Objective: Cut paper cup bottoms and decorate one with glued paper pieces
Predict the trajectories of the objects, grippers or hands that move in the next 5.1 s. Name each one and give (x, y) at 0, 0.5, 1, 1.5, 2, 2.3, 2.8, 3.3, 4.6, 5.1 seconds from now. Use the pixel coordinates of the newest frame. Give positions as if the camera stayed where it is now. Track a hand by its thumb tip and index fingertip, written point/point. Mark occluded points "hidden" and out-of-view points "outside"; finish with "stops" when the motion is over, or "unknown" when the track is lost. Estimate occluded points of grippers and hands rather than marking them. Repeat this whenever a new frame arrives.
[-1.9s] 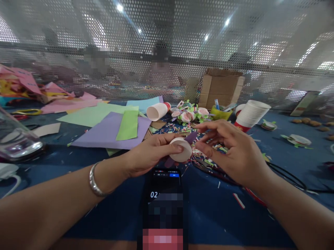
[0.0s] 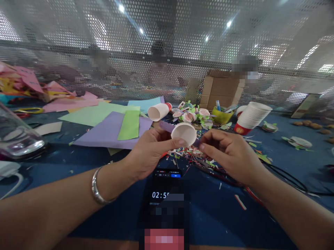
white paper cup bottom with purple strip: (184, 135) (181, 131) (180, 130) (178, 133) (183, 136) (187, 144) (187, 143) (190, 143) (188, 137) (185, 135)
left hand: (188, 142)/(185, 133) (183, 134)/(176, 129) (183, 134)/(178, 131) (187, 138)/(184, 136) (186, 145)/(184, 140) (185, 153)/(184, 154) (190, 149)/(186, 153) (189, 146)/(187, 142) (190, 141)/(182, 137) (188, 139)/(180, 135)
right hand: (199, 145)/(201, 150) (197, 146)/(200, 153) (196, 147)/(200, 153) (194, 149)/(200, 156) (196, 149)/(195, 149) (196, 149)/(194, 144) (197, 150)/(196, 149) (198, 148)/(198, 145) (190, 153)/(196, 160) (191, 152)/(197, 161)

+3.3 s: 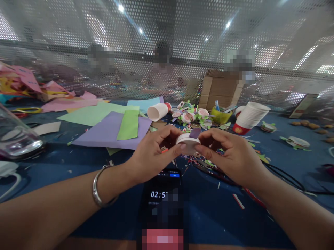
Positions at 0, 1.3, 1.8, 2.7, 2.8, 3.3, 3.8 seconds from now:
white paper cup bottom with purple strip: (188, 142) (187, 137) (183, 135) (178, 136) (177, 135) (181, 137) (186, 150)
left hand: (188, 146)/(185, 142) (188, 140)/(180, 136) (186, 139)/(178, 135) (185, 137)/(179, 134) (183, 135)/(179, 132) (184, 137)/(183, 133) (191, 151)/(188, 148)
right hand: (196, 147)/(196, 145) (188, 153)/(195, 159) (189, 151)/(195, 161) (189, 150)/(194, 161) (189, 151)/(194, 161) (194, 146)/(194, 150) (193, 144)/(196, 151)

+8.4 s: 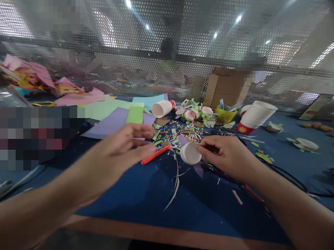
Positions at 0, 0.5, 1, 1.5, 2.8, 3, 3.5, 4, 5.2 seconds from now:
white paper cup bottom with purple strip: (190, 153) (194, 145) (189, 139) (189, 141) (179, 132) (180, 132) (178, 131) (179, 131) (194, 167)
right hand: (198, 148)/(201, 156) (202, 140)/(205, 148) (199, 141)/(198, 141) (197, 144)/(197, 145) (196, 144)/(199, 150) (194, 141)/(200, 153) (193, 142)/(199, 154) (195, 143)/(198, 152) (209, 137)/(212, 143)

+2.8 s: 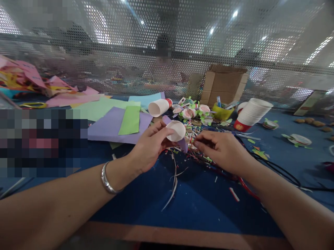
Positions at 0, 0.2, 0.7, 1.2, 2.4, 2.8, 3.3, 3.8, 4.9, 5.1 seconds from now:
white paper cup bottom with purple strip: (175, 131) (177, 132) (175, 131) (176, 131) (191, 166) (194, 166) (193, 175) stops
red-orange marker pen: (152, 155) (152, 155) (152, 155) (152, 155) (152, 155) (152, 155) (152, 155) hidden (184, 148) (192, 150)
left hand: (177, 129)/(173, 128) (181, 131)/(177, 125) (182, 129)/(176, 122) (185, 131)/(181, 128) (201, 185)/(197, 156) (199, 183)/(199, 154) (202, 196)/(200, 163) (188, 138)/(183, 139) (187, 137)/(180, 141) (191, 135)/(189, 142)
right hand: (193, 143)/(196, 150) (191, 141)/(197, 153) (190, 141)/(196, 153) (191, 143)/(195, 152) (206, 136)/(209, 141) (207, 138)/(211, 142) (213, 134)/(218, 138) (227, 132)/(228, 136) (220, 137)/(219, 132) (203, 159)/(191, 147)

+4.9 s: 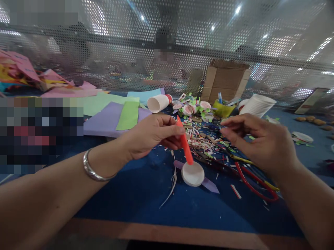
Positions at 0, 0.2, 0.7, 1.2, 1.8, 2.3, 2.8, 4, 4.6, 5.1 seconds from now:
red-orange marker pen: (185, 142) (193, 144) (208, 150) (204, 157) (207, 161) (205, 155) (203, 156) hidden (204, 155) (212, 159)
left hand: (188, 131)/(181, 135) (192, 129)/(190, 136) (192, 139)/(187, 131) (190, 187)/(204, 147) (193, 183)/(206, 146) stops
right hand: (222, 131)/(221, 127) (204, 154)/(192, 141) (212, 150)/(210, 153) (206, 162)/(200, 165) (209, 161)/(205, 168) (207, 157)/(203, 163) (206, 160)/(200, 163) unknown

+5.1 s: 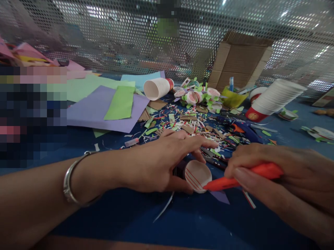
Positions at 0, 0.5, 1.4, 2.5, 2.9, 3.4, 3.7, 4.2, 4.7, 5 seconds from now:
red-orange marker pen: (242, 178) (225, 165) (228, 165) (231, 166) (232, 166) (245, 173) (244, 174) (230, 163) (236, 169) (245, 173)
right hand: (239, 171)/(235, 187) (220, 168)/(211, 167) (225, 159)/(218, 168) unknown

